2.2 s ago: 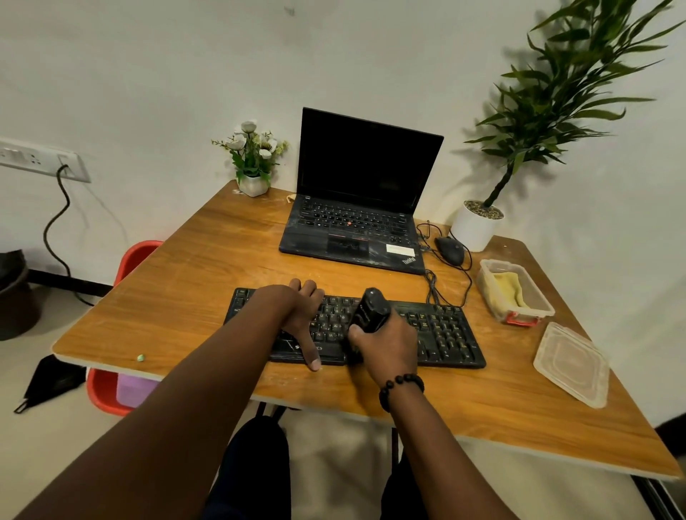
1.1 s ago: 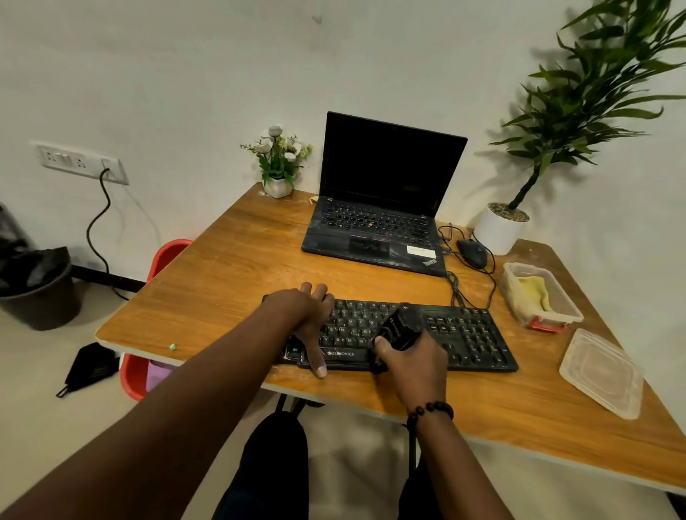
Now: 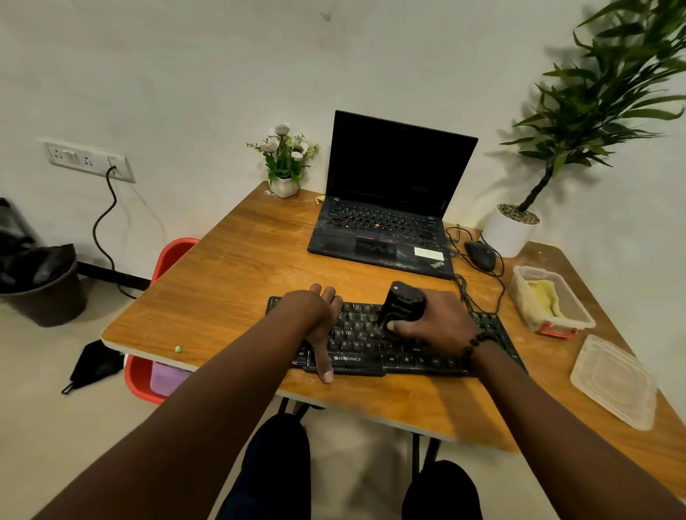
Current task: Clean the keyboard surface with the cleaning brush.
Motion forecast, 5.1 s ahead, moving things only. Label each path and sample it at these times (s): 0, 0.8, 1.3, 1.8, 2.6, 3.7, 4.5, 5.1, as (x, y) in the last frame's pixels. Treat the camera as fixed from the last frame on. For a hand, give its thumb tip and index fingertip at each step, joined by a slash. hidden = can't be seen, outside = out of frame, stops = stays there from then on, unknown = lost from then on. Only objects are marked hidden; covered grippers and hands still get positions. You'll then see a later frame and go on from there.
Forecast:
black cleaning brush: (401, 307) (380, 306) (369, 306) (364, 303) (370, 295) (355, 281) (367, 292) (346, 289)
left hand: (325, 374)/(337, 295) (324, 374)/(336, 296) (326, 375)/(338, 296) (324, 371)/(334, 297) (327, 378)/(338, 297) (326, 375)/(336, 296) (310, 375)/(325, 290) (293, 375)/(309, 292)
right hand: (390, 327)/(397, 304) (373, 325)/(378, 305) (369, 320)/(372, 301) (362, 315)/(365, 295) (366, 311)/(369, 291) (351, 299)/(358, 282) (358, 312)/(360, 290) (339, 306)/(342, 286)

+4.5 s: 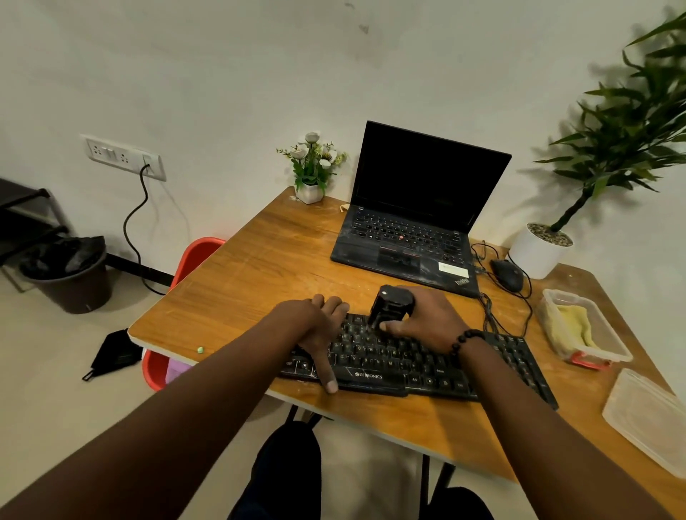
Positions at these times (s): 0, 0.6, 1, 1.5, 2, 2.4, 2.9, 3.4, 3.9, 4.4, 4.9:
black cleaning brush: (391, 307) (370, 302) (365, 296) (354, 295) (335, 296) (325, 287) (322, 282) (315, 284) (305, 293) (330, 294) (342, 297)
left hand: (330, 387)/(347, 300) (313, 386)/(332, 301) (296, 387)/(312, 297) (301, 383)/(304, 291) (301, 383)/(305, 290) (301, 382)/(301, 289) (302, 380)/(298, 286) (302, 379)/(297, 283) (303, 378)/(301, 288) stops
right hand: (382, 326)/(384, 304) (362, 319)/(365, 298) (358, 311)/(362, 290) (347, 312)/(350, 292) (328, 310)/(332, 291) (318, 304)/(326, 287) (315, 298)/(322, 280) (310, 299)/(315, 280) (301, 303)/(307, 284) (322, 310)/(327, 289) (332, 313)/(340, 295)

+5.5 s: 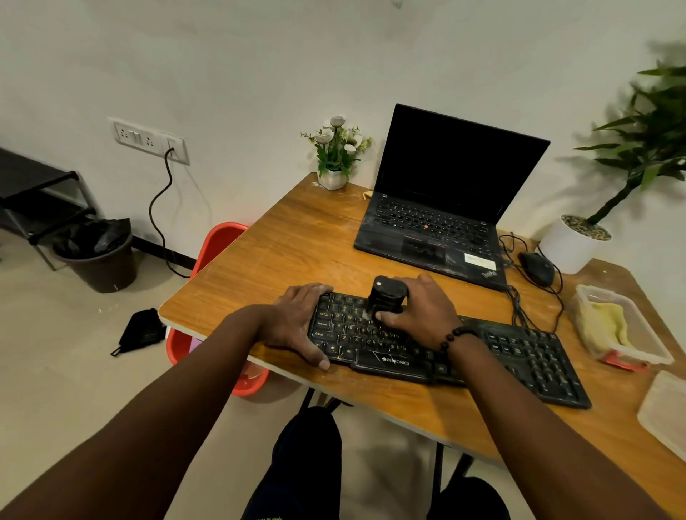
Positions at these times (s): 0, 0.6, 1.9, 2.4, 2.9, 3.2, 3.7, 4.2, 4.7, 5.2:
black cleaning brush: (387, 297) (409, 291) (449, 308) (422, 312) (394, 304) (380, 304) (368, 299) (356, 298) (337, 298) (336, 304)
left hand: (327, 368)/(334, 286) (323, 365)/(339, 285) (323, 367)/(337, 284) (323, 366)/(338, 285) (323, 365)/(338, 284) (323, 368)/(339, 285) (323, 369)/(339, 285) (327, 367)/(332, 276) (328, 363)/(327, 282) (330, 367)/(326, 274)
right hand: (376, 311)/(382, 290) (397, 306)/(407, 286) (436, 317)/(447, 298) (409, 326)/(416, 302) (384, 315)/(391, 292) (370, 317)/(378, 295) (357, 311)/(365, 291) (347, 308)/(354, 284) (326, 310)/(333, 289) (324, 318)/(332, 296)

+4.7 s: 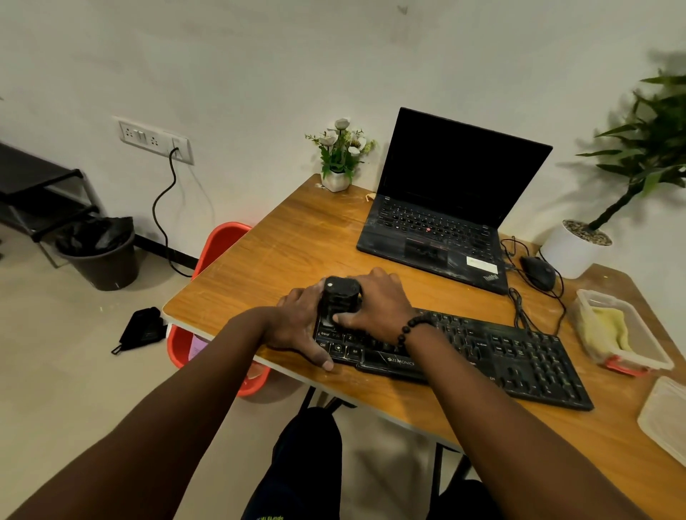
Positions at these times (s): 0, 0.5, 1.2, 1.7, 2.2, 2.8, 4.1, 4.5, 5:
black cleaning brush: (341, 298) (340, 304) (342, 297) (342, 297) (362, 301) (351, 314) (377, 319) (384, 295) (364, 294)
left hand: (331, 363)/(331, 283) (334, 367)/(330, 275) (335, 367)/(331, 280) (334, 365)/(330, 278) (334, 366)/(328, 274) (335, 367)/(329, 276) (346, 365)/(357, 275) (344, 364)/(350, 275) (344, 362)/(351, 283)
right hand: (330, 310)/(337, 290) (328, 318)/(336, 296) (331, 311)/(339, 290) (330, 313)/(340, 296) (345, 319)/(354, 298) (339, 329)/(344, 304) (365, 334)/(370, 310) (372, 310)/(381, 292) (357, 307)/(368, 291)

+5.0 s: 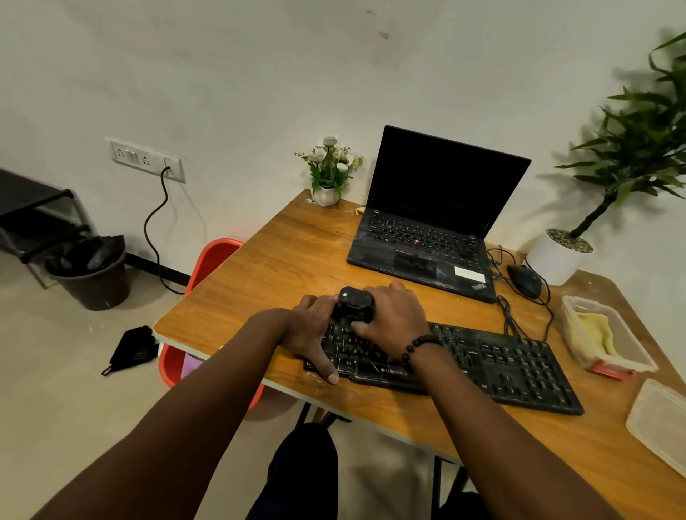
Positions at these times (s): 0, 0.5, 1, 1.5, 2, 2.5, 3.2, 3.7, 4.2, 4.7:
black cleaning brush: (354, 307) (364, 300) (378, 322) (392, 330) (396, 326) (412, 312) (390, 315) (416, 320) (449, 324) (447, 331)
left hand: (336, 375)/(342, 296) (335, 380)/(342, 292) (334, 381)/(350, 299) (332, 381)/(353, 304) (333, 381)/(351, 302) (358, 385)/(372, 307) (358, 384)/(370, 305) (358, 385)/(372, 305) (382, 392)/(391, 309) (382, 392)/(391, 309)
right hand: (347, 319)/(358, 304) (355, 312)/(367, 297) (365, 337)/(374, 316) (379, 341)/(392, 324) (384, 337)/(396, 320) (398, 324)/(411, 307) (377, 328)/(390, 317) (402, 334)/(415, 321) (434, 338)/(445, 325) (431, 345)/(444, 331)

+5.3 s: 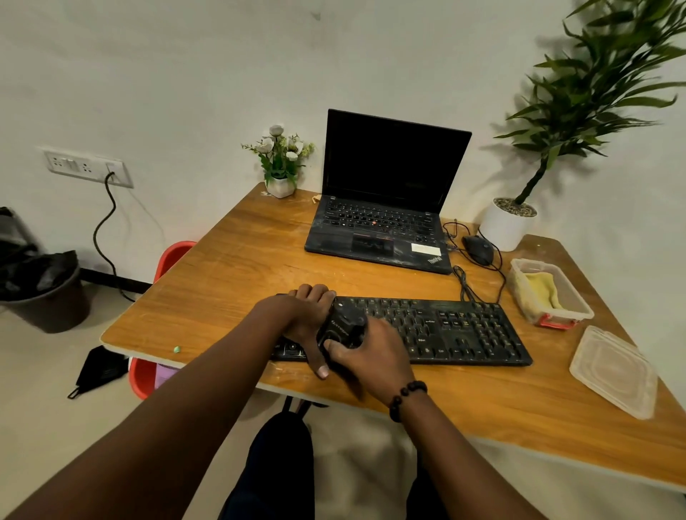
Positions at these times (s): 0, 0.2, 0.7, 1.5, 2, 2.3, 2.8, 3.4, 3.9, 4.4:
black cleaning brush: (342, 329) (370, 326) (365, 336) (474, 322) (473, 310) (448, 307) (460, 290) (429, 318) (428, 362) (410, 361)
left hand: (322, 372)/(334, 287) (322, 374)/(332, 287) (321, 374)/(332, 288) (362, 370)/(363, 289) (377, 369)/(375, 291) (370, 369)/(373, 292) (368, 370)/(370, 292) (370, 369)/(372, 291) (372, 374)/(374, 289) (286, 371)/(290, 286)
right hand: (326, 342)/(341, 328) (354, 335)/(374, 325) (351, 343)/(370, 327) (456, 329)/(474, 330) (453, 320)/(475, 313) (431, 316)/(445, 313) (444, 300)/(463, 298) (412, 329)/(427, 327) (405, 362)/(424, 359) (391, 357)/(415, 349)

